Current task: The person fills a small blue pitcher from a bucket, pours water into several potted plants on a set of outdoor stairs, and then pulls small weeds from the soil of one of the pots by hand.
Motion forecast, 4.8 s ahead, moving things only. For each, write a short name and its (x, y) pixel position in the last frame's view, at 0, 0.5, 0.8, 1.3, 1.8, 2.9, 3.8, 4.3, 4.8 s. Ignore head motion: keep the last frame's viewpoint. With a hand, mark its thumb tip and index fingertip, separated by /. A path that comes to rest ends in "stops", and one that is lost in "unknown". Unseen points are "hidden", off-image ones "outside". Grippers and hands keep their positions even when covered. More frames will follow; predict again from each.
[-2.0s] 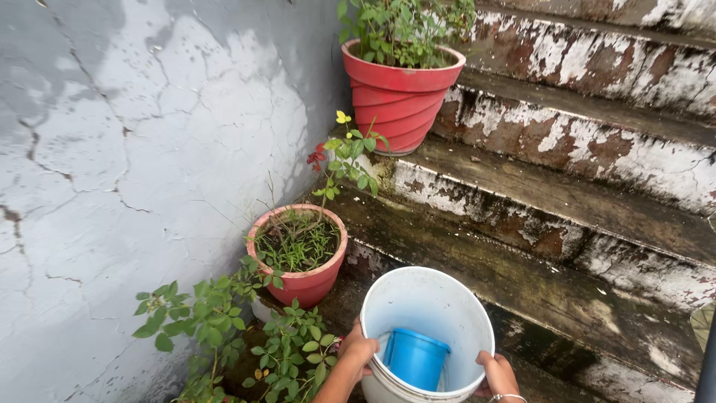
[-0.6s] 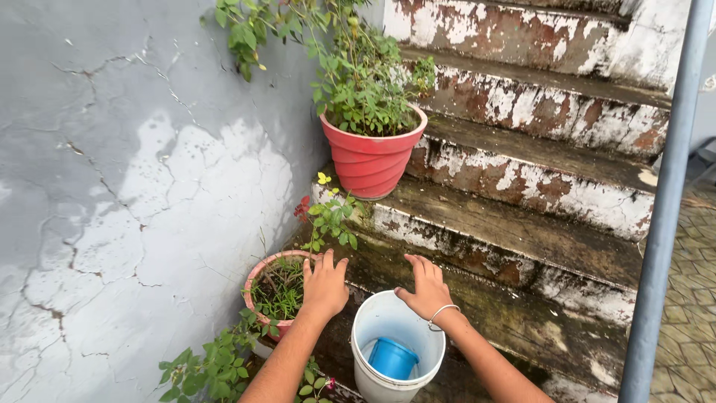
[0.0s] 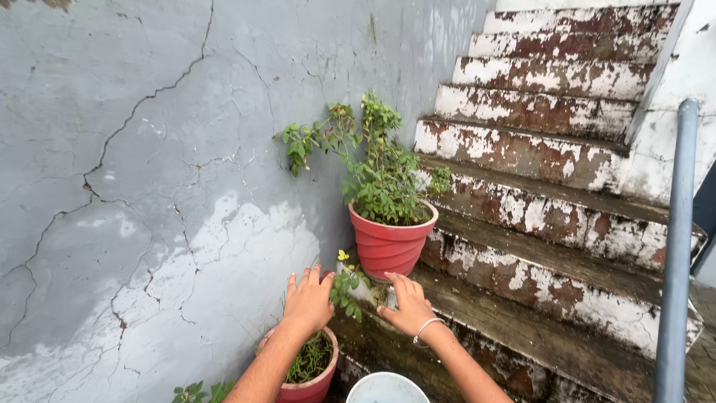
left hand: (328, 308)/(329, 275) (329, 285)/(326, 250) (340, 289)/(335, 254) (349, 314)/(350, 276) (354, 355)/(360, 314) outside outside stops
right hand: (380, 313)/(389, 275) (388, 287)/(395, 249) (389, 290)/(391, 250) (404, 317)/(406, 278) (395, 345)/(398, 311) outside outside outside outside

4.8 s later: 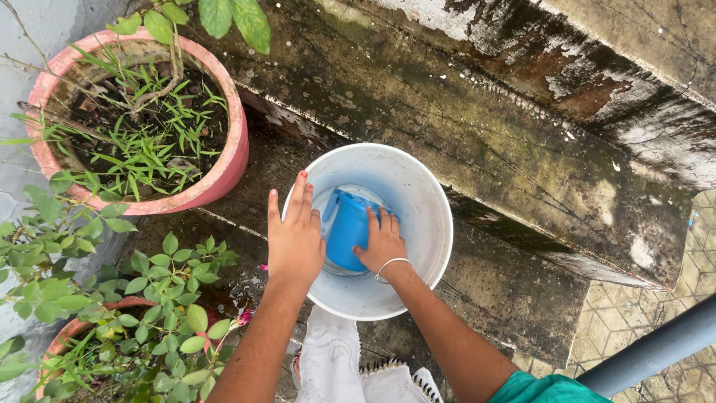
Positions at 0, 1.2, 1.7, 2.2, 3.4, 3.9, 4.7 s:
small blue pitcher: (352, 232) (350, 243) (352, 240) (354, 240) (352, 239) (355, 224) (340, 302)
left hand: (321, 240)/(311, 212) (324, 238)/(313, 220) (321, 232)/(312, 222) (321, 228)/(315, 213) (311, 227)/(308, 224) (320, 219)/(315, 196) (307, 227)/(297, 187)
right hand: (355, 253)/(373, 207) (357, 250)/(366, 212) (366, 229)/(365, 212) (359, 227)/(368, 219) (353, 220)/(353, 210) (359, 225)/(358, 215) (401, 353)/(404, 345)

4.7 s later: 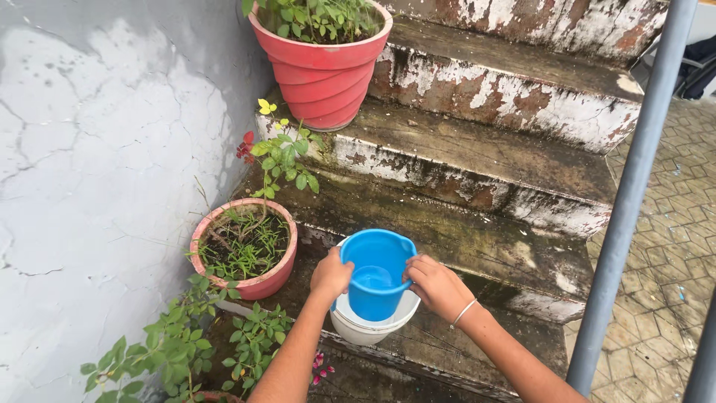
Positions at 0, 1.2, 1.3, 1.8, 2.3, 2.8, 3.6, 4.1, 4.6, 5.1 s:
small blue pitcher: (377, 273) (347, 257) (337, 253) (283, 264) (263, 251) (306, 240) (294, 238) (311, 222) (323, 222) (310, 232)
left hand: (350, 264)/(340, 250) (318, 260)/(307, 261) (311, 260)/(300, 261) (255, 275)/(254, 281) (230, 262)/(232, 273) (174, 297)/(158, 278) (184, 293)/(182, 270) (167, 301)/(155, 279) (207, 279)/(197, 256) (211, 296)/(200, 273)
right hand: (409, 290)/(407, 280) (373, 248)/(386, 240) (359, 253)/(378, 245) (307, 255)/(313, 243) (290, 236)/(296, 219) (322, 219)/(322, 199) (312, 220)/(312, 199) (325, 202)/(332, 188) (334, 200)/(341, 186) (314, 210)/(317, 199)

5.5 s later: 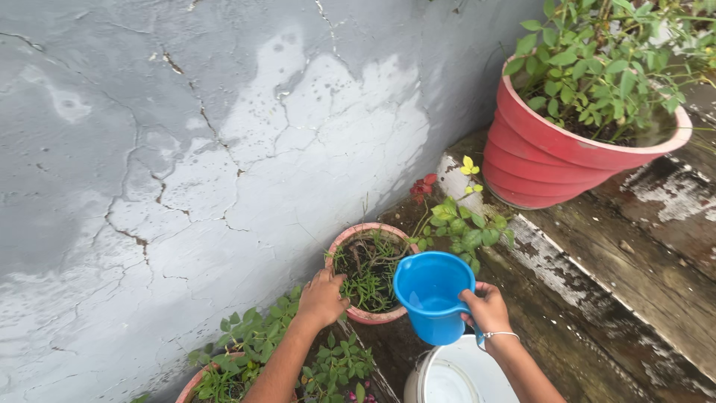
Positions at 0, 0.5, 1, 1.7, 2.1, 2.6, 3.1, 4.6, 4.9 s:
small blue pitcher: (435, 296) (495, 310) (533, 309) (527, 310) (537, 314) stops
left hand: (346, 303)/(343, 276) (465, 301)/(454, 285) (507, 308)/(499, 290) (487, 321)/(483, 298) (417, 344)/(417, 316) (365, 324)/(363, 297) (364, 321)/(362, 298) (357, 310)/(351, 296) (360, 306)/(358, 297)
right hand: (462, 293)/(469, 288) (525, 322)/(527, 326) (548, 332)/(558, 337) (530, 335)/(557, 321) (483, 335)/(502, 312) (398, 316)/(391, 296) (395, 310)/(391, 294) (381, 274)/(373, 271) (383, 282)/(374, 278)

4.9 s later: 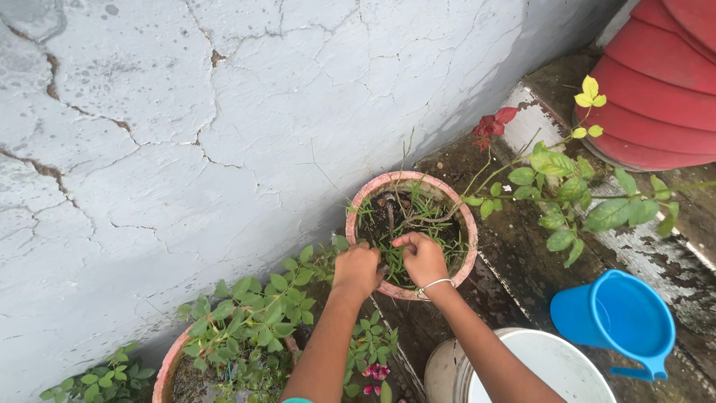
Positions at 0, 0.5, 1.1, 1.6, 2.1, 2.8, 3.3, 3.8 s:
left hand: (376, 275)/(375, 264) (319, 236)/(315, 229) (332, 241)/(324, 209) (352, 235)/(345, 202) (348, 234)/(344, 206) (345, 239)/(343, 208) (263, 228)/(265, 208) (336, 247)/(330, 219)
right hand: (410, 251)/(398, 243) (406, 261)/(395, 250) (414, 207)/(405, 202) (397, 210)/(384, 205) (395, 216)/(375, 207) (397, 219)/(377, 207) (329, 228)/(300, 212) (414, 229)/(404, 226)

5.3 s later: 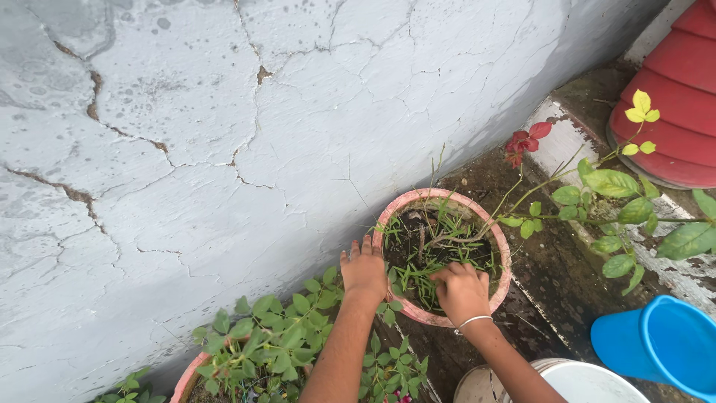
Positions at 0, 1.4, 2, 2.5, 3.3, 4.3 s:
left hand: (384, 287)/(373, 247) (420, 272)/(438, 238) (413, 273)/(416, 232) (326, 268)/(293, 226) (399, 292)/(393, 257) (396, 286)/(383, 258)
right hand: (441, 286)/(433, 280) (467, 281)/(463, 253) (497, 275)/(486, 251) (368, 239)/(343, 206) (510, 275)/(504, 260) (491, 264)/(484, 248)

